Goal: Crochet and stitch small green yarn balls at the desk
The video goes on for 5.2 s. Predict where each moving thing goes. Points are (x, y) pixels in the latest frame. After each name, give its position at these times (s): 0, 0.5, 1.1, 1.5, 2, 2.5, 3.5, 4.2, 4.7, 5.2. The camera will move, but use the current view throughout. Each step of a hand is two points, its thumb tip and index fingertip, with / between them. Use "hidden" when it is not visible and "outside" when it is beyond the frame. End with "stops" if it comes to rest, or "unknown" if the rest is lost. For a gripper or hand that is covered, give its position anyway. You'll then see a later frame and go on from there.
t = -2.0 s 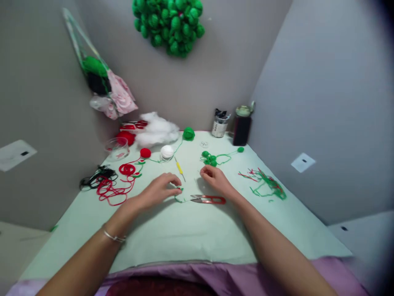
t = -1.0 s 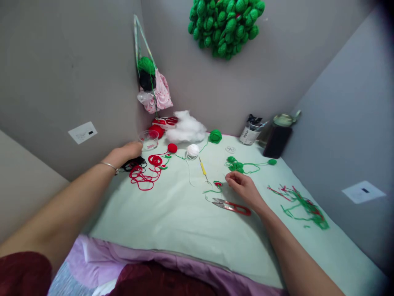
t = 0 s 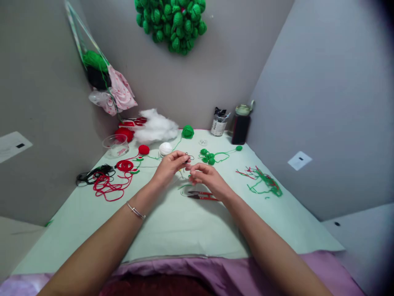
black yarn strand: (188, 160) (185, 163) (183, 158) (176, 161) (179, 166) (173, 163) (181, 171) (165, 175) stops
left hand: (190, 157)/(188, 158) (176, 155)/(174, 156) (162, 151)/(160, 152) (172, 152)/(170, 152) (174, 156)/(175, 154) (154, 147)/(153, 148) (186, 163)/(188, 165) (189, 172)/(194, 164) (189, 173)/(195, 165) (189, 173)/(197, 168)
right hand: (191, 171)/(192, 174) (198, 165)/(198, 168) (210, 158)/(211, 160) (185, 177)/(187, 180) (184, 174)/(185, 175) (193, 172)/(194, 175) (187, 179)/(188, 180) (191, 168)/(191, 171) stops

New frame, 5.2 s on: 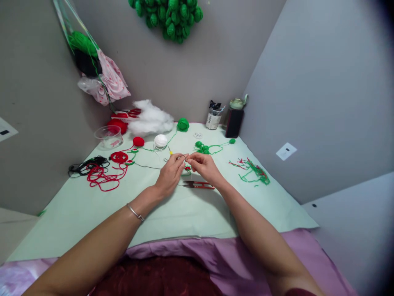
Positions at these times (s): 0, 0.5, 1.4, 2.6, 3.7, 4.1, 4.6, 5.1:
black yarn strand: (160, 167) (160, 167) (181, 163) (181, 164) (177, 143) (180, 143) (189, 143) (193, 144)
thin metal sewing needle: hidden hidden (184, 158) (183, 159) (210, 146) (217, 143) hidden hidden
left hand: (185, 163)/(191, 158) (185, 164)/(190, 156) (183, 161)/(184, 159) (184, 160)/(182, 161) (139, 141)/(136, 141) (134, 138)/(128, 139) (144, 142)/(140, 140) (141, 142)/(138, 140)
right hand: (187, 160)/(186, 163) (186, 159)/(187, 163) (186, 160)/(186, 163) (186, 161)/(184, 162) (212, 145)/(211, 147) (218, 142)/(219, 144) unknown

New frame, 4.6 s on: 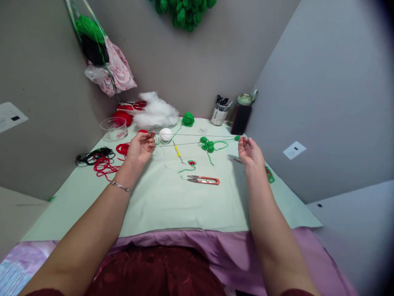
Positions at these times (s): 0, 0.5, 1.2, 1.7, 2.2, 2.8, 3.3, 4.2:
black yarn strand: (196, 137) (199, 139) (205, 151) (208, 153) (206, 159) (200, 155) (196, 145) (183, 152)
thin metal sewing needle: hidden hidden hidden hidden (229, 134) (209, 141) (210, 142) hidden
left hand: (150, 134)/(147, 133) (147, 134)/(145, 132) (159, 151)/(156, 151) (159, 153)/(157, 155) (176, 157)/(174, 160) (185, 156)/(181, 161) (169, 139)/(168, 140) (151, 127)/(152, 131)

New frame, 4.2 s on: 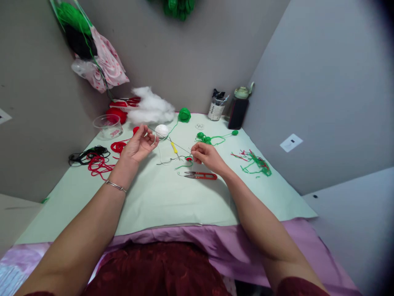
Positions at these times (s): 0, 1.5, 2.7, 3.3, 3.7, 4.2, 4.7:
black yarn strand: (179, 148) (193, 145) (193, 142) (195, 159) (191, 160) (183, 157) (192, 160)
left hand: (145, 124)/(146, 128) (177, 153)/(176, 154) (168, 140)/(160, 139) (186, 154)/(186, 150) (182, 152)/(181, 154) (177, 144)/(175, 145) (186, 156)/(187, 156)
right hand: (192, 153)/(193, 154) (211, 136)/(207, 136) (212, 136)/(213, 138) (193, 146)/(196, 147) (187, 151)/(185, 157) (183, 154)/(181, 158) (188, 149)/(188, 156)

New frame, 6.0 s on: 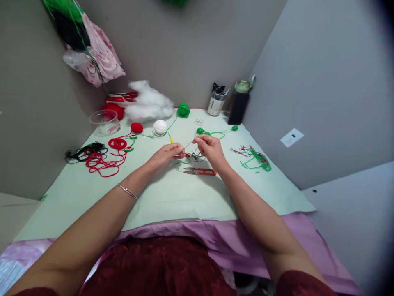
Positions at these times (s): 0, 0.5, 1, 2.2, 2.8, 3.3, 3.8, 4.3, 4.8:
black yarn strand: (195, 155) (193, 156) (192, 157) (194, 156) (181, 153) (194, 155) (194, 155) (190, 154) (196, 154)
left hand: (186, 148)/(184, 154) (185, 148)/(185, 149) (186, 152)/(179, 152) (188, 152)/(187, 153) (178, 141)/(179, 143) (188, 159)/(188, 160) (189, 157)/(183, 157) (179, 143)/(169, 141) (182, 149)/(180, 152)
right hand: (194, 138)/(194, 144) (182, 153)/(180, 157) (187, 146)/(187, 152) (191, 144)/(191, 150) (183, 153)/(182, 157) (192, 143)/(192, 148) (192, 142)/(191, 147) (188, 148)/(189, 154) (196, 140)/(197, 146)

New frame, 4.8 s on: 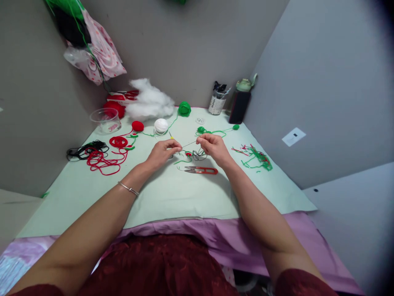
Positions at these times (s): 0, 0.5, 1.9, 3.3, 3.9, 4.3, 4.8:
black yarn strand: (197, 153) (182, 152) (188, 149) (273, 114) (271, 150) (310, 133) (310, 133)
left hand: (183, 148)/(181, 150) (180, 140)/(181, 142) (178, 140)/(168, 139) (133, 136)/(131, 134) (162, 157)/(165, 160) (225, 179)/(227, 175) (186, 158)/(185, 162)
right hand: (197, 139)/(198, 144) (183, 153)/(182, 157) (190, 147)/(193, 154) unknown

